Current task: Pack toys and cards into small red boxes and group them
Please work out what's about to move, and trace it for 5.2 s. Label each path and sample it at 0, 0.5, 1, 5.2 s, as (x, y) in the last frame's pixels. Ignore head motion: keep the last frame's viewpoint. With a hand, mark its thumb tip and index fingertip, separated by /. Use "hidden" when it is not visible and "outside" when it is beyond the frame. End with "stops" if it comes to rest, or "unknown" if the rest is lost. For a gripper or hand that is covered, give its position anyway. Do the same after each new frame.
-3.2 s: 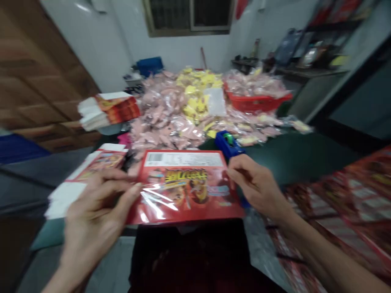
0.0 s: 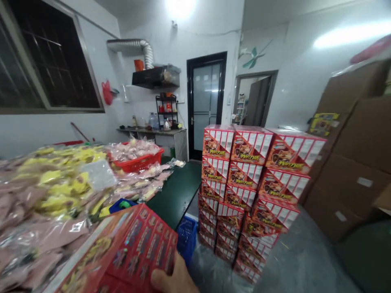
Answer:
plastic-wrapped bundle of red boxes: (122, 256) (187, 252) (214, 137) (221, 110)
right hand: (155, 284)/(152, 242) (222, 244)/(213, 235) (263, 137)/(247, 117) unknown

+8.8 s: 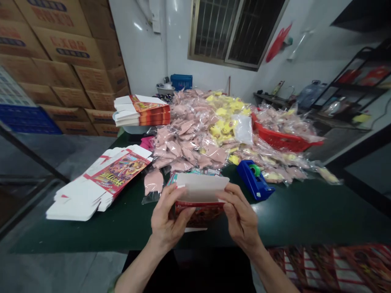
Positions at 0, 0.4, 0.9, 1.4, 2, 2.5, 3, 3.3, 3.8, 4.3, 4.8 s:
small red printed box: (199, 207) (203, 205) (206, 204) (220, 224) (196, 248) (197, 260) (197, 273) (197, 275) (201, 276) (194, 279) (187, 212)
left hand: (186, 205)/(180, 189) (178, 196)/(177, 181) (181, 202)/(194, 197) (200, 205)/(207, 202) (179, 225)/(183, 221) (184, 236)/(195, 230) (180, 251)/(195, 247) (179, 272)/(194, 253) (187, 266)/(197, 254) (186, 265)/(189, 251) (178, 206)/(181, 198)
right hand: (224, 204)/(214, 196) (226, 203)/(221, 190) (224, 207)/(221, 193) (235, 211)/(229, 207) (209, 222)/(205, 230) (215, 235)/(211, 228) (217, 240)/(208, 243) (220, 248)/(210, 247) (223, 248)/(217, 255) (216, 265)/(207, 250) (288, 183)/(287, 190)

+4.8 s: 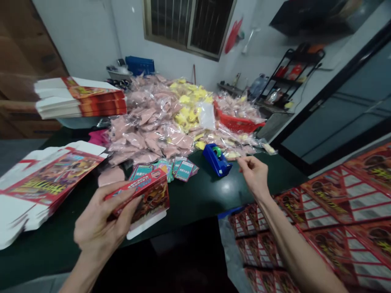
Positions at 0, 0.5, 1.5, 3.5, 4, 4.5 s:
small red printed box: (142, 202) (143, 206) (140, 205) hidden (106, 205) (142, 202)
pink toy in clear bag: hidden hidden hidden hidden (190, 146) (200, 188)
left hand: (134, 199)/(135, 190) (147, 215)/(147, 200) (137, 205)/(133, 198) unknown
right hand: (237, 159)/(238, 165) (226, 154)/(226, 156) (172, 202)/(185, 168) unknown

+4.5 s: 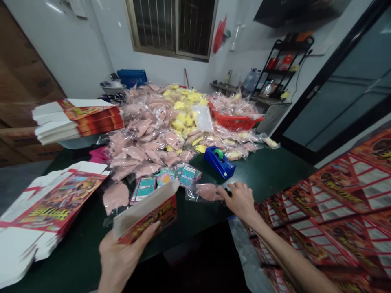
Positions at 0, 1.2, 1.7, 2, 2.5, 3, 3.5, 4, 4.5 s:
small red printed box: (148, 216) (173, 244) (165, 220) (160, 239) (139, 275) (140, 276) (149, 278) (136, 283) (138, 285)
pink toy in clear bag: (206, 193) hidden (166, 212) hidden hidden hidden hidden hidden hidden
left hand: (154, 221)/(145, 217) (177, 240)/(180, 223) (173, 239)/(167, 220) (161, 259)/(158, 243) (146, 282)/(142, 259) (144, 290)/(140, 261) outside/(139, 268) outside/(130, 269) outside/(134, 268)

